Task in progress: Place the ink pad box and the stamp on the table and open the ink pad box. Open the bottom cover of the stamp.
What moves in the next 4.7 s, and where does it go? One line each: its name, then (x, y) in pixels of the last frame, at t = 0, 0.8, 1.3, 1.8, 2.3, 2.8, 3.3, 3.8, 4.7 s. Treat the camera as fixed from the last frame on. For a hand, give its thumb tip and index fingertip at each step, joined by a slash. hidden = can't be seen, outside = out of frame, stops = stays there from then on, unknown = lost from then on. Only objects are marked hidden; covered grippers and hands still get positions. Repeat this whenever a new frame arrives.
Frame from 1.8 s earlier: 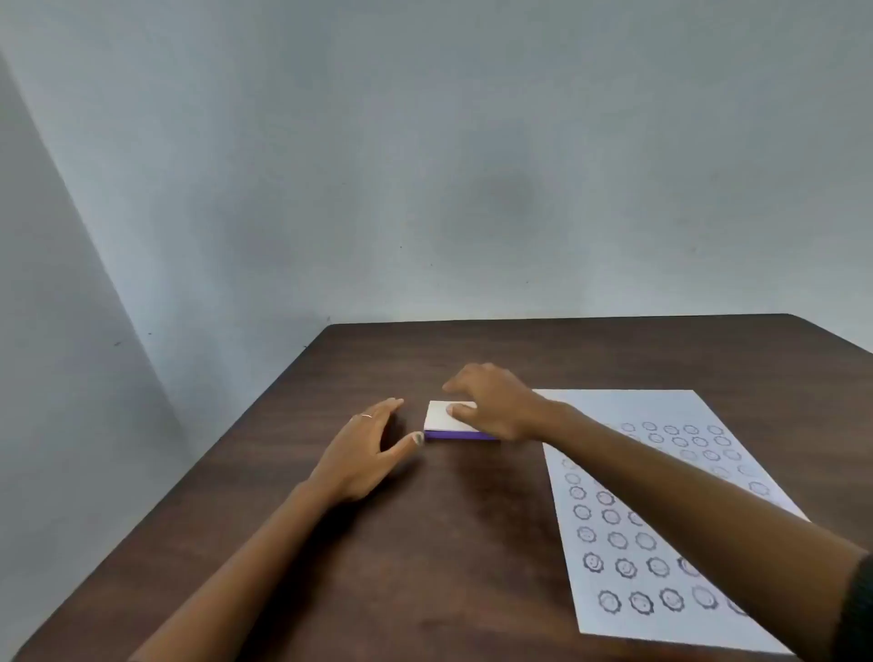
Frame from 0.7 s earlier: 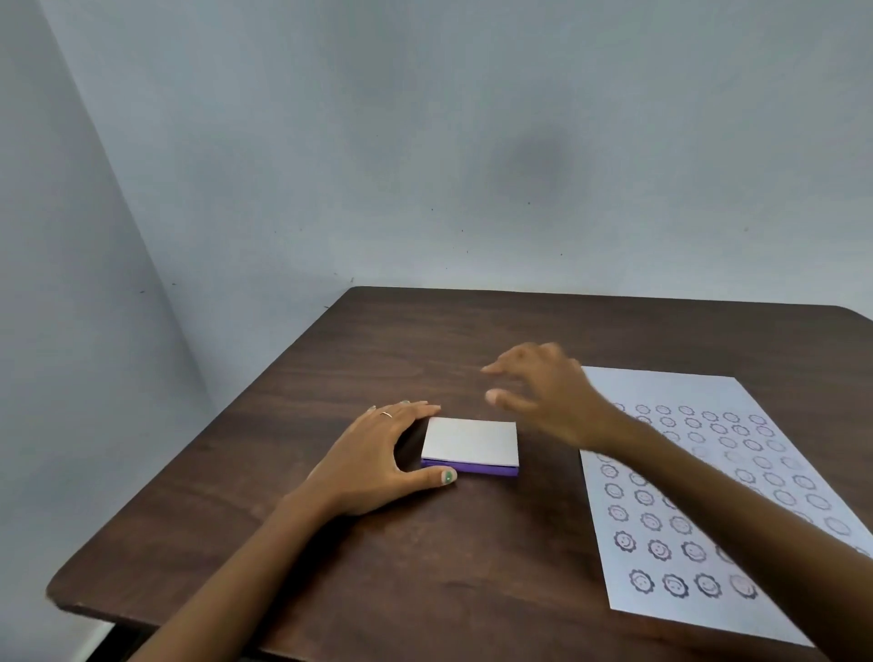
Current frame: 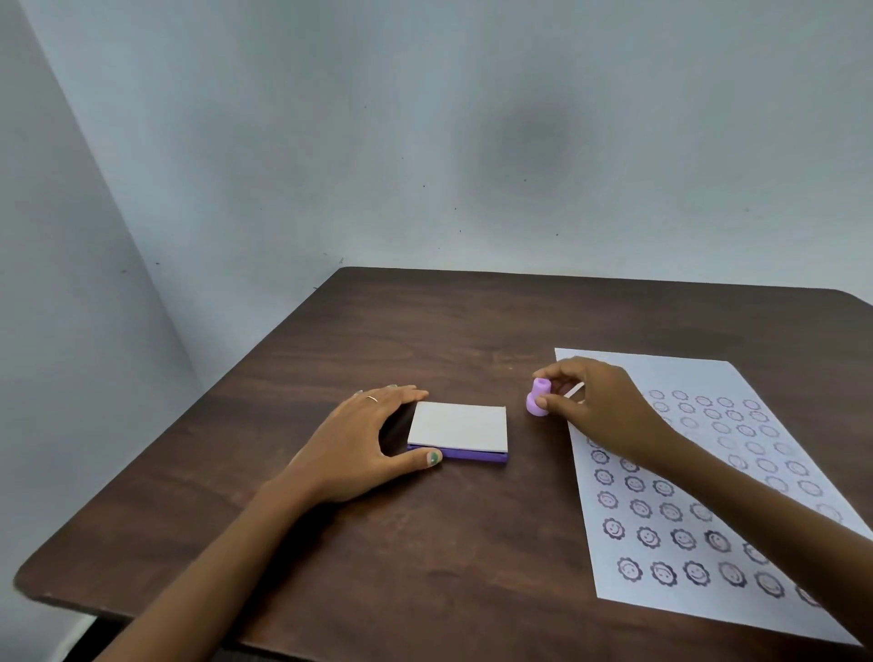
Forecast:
purple ink pad box with white lid: (458, 431) (458, 431) (458, 431) (458, 431) (456, 434) (458, 420) (459, 419) (457, 421) (455, 411)
small pink stamp: (539, 397) (541, 437) (541, 437) (541, 437) (541, 437) (541, 437) (541, 437) (541, 437) (554, 411)
white paper with smiley stamp prints: (693, 467) (690, 470) (715, 544) (694, 518) stops
left hand: (438, 452)/(430, 388) (437, 455)/(431, 388) (435, 455)/(430, 388) (436, 454)/(427, 387) (437, 457)/(425, 388) (439, 452)/(426, 385) (437, 452)/(426, 392) (437, 453)/(428, 399) (435, 425)/(418, 364)
right hand: (539, 393)/(533, 380) (595, 398)/(606, 361) (608, 459)/(607, 396) (488, 406)/(473, 380) (457, 439)/(445, 407) (464, 357)/(464, 375) (466, 360)/(462, 365) (459, 365)/(455, 370) (548, 405)/(551, 403)

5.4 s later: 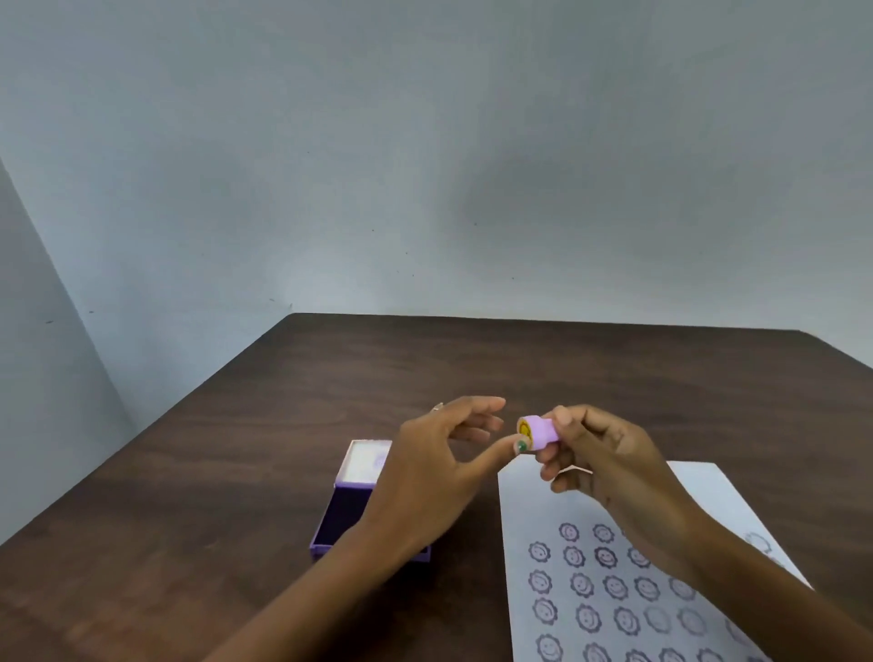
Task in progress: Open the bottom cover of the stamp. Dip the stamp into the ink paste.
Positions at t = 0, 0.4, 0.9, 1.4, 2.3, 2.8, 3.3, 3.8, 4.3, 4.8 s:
purple ink pad box with white lid: (355, 501) (355, 501) (355, 501) (355, 501) (355, 501) (367, 520) (365, 533) (363, 534) (369, 529) (372, 527)
small pink stamp: (542, 433) (532, 439) (536, 434) (541, 431) (530, 448) (374, 464) (341, 492) (338, 500) stops
round pink stamp cap with yellow smiley: (527, 434) (517, 440) (510, 433) (478, 468) (480, 488) stops
left hand: (522, 441)/(510, 400) (537, 453)/(532, 421) (529, 446)/(527, 419) (489, 469)/(497, 439) (337, 440)/(344, 409) (323, 551)/(352, 462) (322, 551)/(350, 473) stops
right hand: (559, 416)/(530, 428) (547, 428)/(524, 437) (545, 434)/(529, 417) (559, 426)/(544, 415) (536, 452)/(531, 426) (370, 462)/(358, 438) (334, 485)/(322, 461) (329, 491)/(321, 467) (330, 490)/(323, 468) (338, 489)/(328, 474)

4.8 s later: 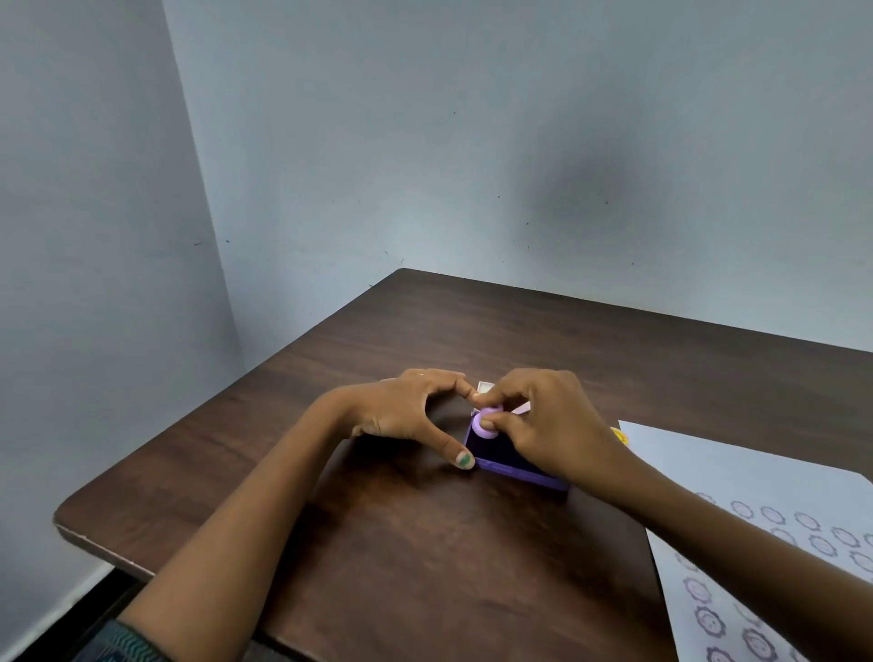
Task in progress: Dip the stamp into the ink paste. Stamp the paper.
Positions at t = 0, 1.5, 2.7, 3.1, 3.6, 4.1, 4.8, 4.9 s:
purple ink pad box with white lid: (510, 452) (517, 452) (518, 438) (510, 418) stops
small pink stamp: (487, 422) (486, 420) (574, 378) (693, 398) (739, 410) (697, 454) (677, 469) (677, 471)
left hand: (473, 461)/(494, 403) (470, 458)/(489, 406) (476, 459)/(498, 403) (484, 380)/(492, 391) (636, 405)/(615, 363) (693, 527)/(652, 412) (676, 532)/(639, 418) (675, 529)/(641, 418)
right hand: (484, 412)/(475, 399) (479, 414)/(477, 408) (596, 378)/(567, 365) (753, 415)/(677, 378) (767, 413)/(743, 387) (692, 457)/(701, 428) (678, 472)/(663, 436) (680, 472)/(662, 434)

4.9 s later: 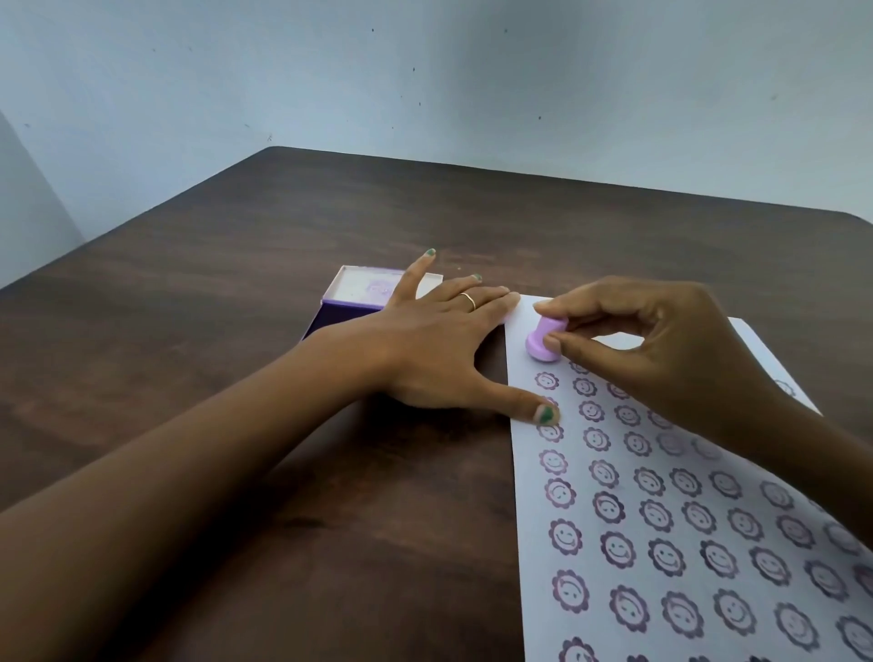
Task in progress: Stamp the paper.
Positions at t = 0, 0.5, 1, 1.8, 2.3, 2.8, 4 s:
small pink stamp: (547, 338) (546, 347) (545, 348) (545, 348) (544, 348) (544, 349) (604, 280)
left hand: (543, 403)/(525, 289) (543, 403)/(525, 289) (547, 408)/(522, 290) (550, 409)/(523, 290) (550, 412)/(521, 290) (549, 412)/(521, 293) (510, 310)/(518, 296)
right hand: (549, 339)/(534, 298) (546, 346)/(531, 304) (541, 355)/(529, 319) (541, 353)/(529, 318) (540, 354)/(531, 318) (537, 351)/(532, 314) (629, 276)/(615, 256)

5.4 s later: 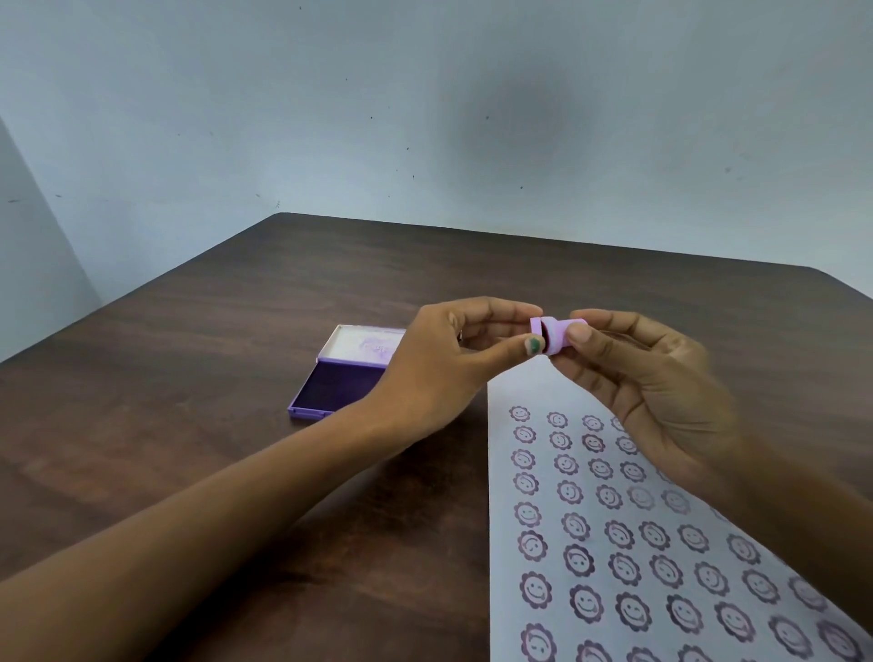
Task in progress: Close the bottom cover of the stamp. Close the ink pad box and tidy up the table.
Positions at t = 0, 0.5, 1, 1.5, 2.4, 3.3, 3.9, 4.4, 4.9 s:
purple ink pad box with white lid: (348, 371) (348, 371) (348, 371) (348, 371) (332, 392) (353, 380) (350, 372) (353, 379) (340, 407)
small pink stamp: (563, 334) (562, 335) (554, 350) (503, 362) (464, 354) stops
round pink stamp cap with yellow smiley: (536, 333) (538, 335) (538, 357) hidden hidden hidden hidden hidden hidden
left hand: (537, 339)/(541, 306) (546, 344)/(540, 310) (539, 358)/(531, 310) (309, 359)/(324, 328) (333, 421)/(329, 334) (334, 415)/(331, 353) (333, 415)/(332, 355) (333, 417)/(336, 357) (334, 417)/(328, 360)
right hand: (583, 337)/(574, 316) (583, 339)/(574, 318) (554, 352)/(561, 320) (497, 360)/(502, 336) (409, 310)/(417, 312) (403, 303)/(393, 309) (394, 281)/(380, 285) (394, 296)/(382, 300) (360, 402)/(348, 386)

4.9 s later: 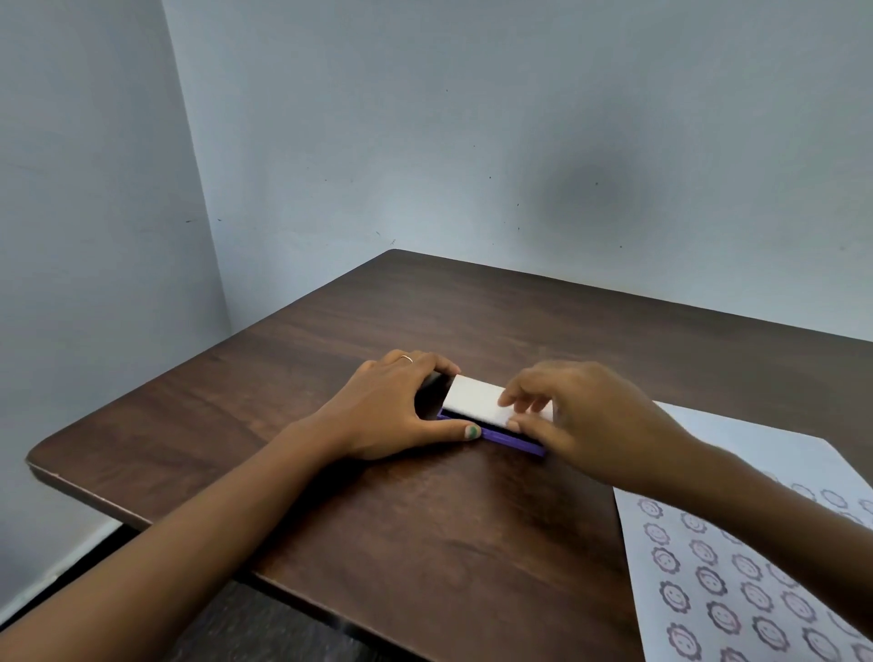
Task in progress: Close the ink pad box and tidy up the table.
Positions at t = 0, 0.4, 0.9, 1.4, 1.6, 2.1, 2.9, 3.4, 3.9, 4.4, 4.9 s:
purple ink pad box with white lid: (494, 415) (497, 414) (495, 415) (496, 415) (494, 414) (499, 419) (509, 377) (510, 375) (510, 372) (511, 362) (514, 360)
small pink stamp: (592, 388) (592, 388) (592, 388) (592, 388) (592, 388) (592, 388) (592, 388) (592, 388) (590, 374) (576, 364) (577, 366)
white paper with smiley stamp prints: (761, 553) (761, 553) (761, 553) (761, 553) (761, 553) (761, 553) (751, 514) stops
left hand: (476, 425)/(462, 378) (476, 430)/(473, 361) (472, 427)/(473, 367) (474, 424)/(473, 369) (473, 423)/(472, 370) (499, 421)/(506, 360) (562, 430)/(539, 354) (563, 428)/(538, 352) (560, 416)/(539, 348) (559, 403)/(539, 341) (557, 397)/(544, 333)
right hand: (505, 414)/(493, 400) (504, 442)/(502, 372) (505, 442)/(505, 383) (507, 431)/(506, 383) (505, 429)/(504, 381) (598, 379)/(590, 347) (646, 413)/(654, 373) (599, 388)/(607, 344) (578, 381)/(582, 359) (569, 366)/(573, 345) (590, 378)/(600, 351)

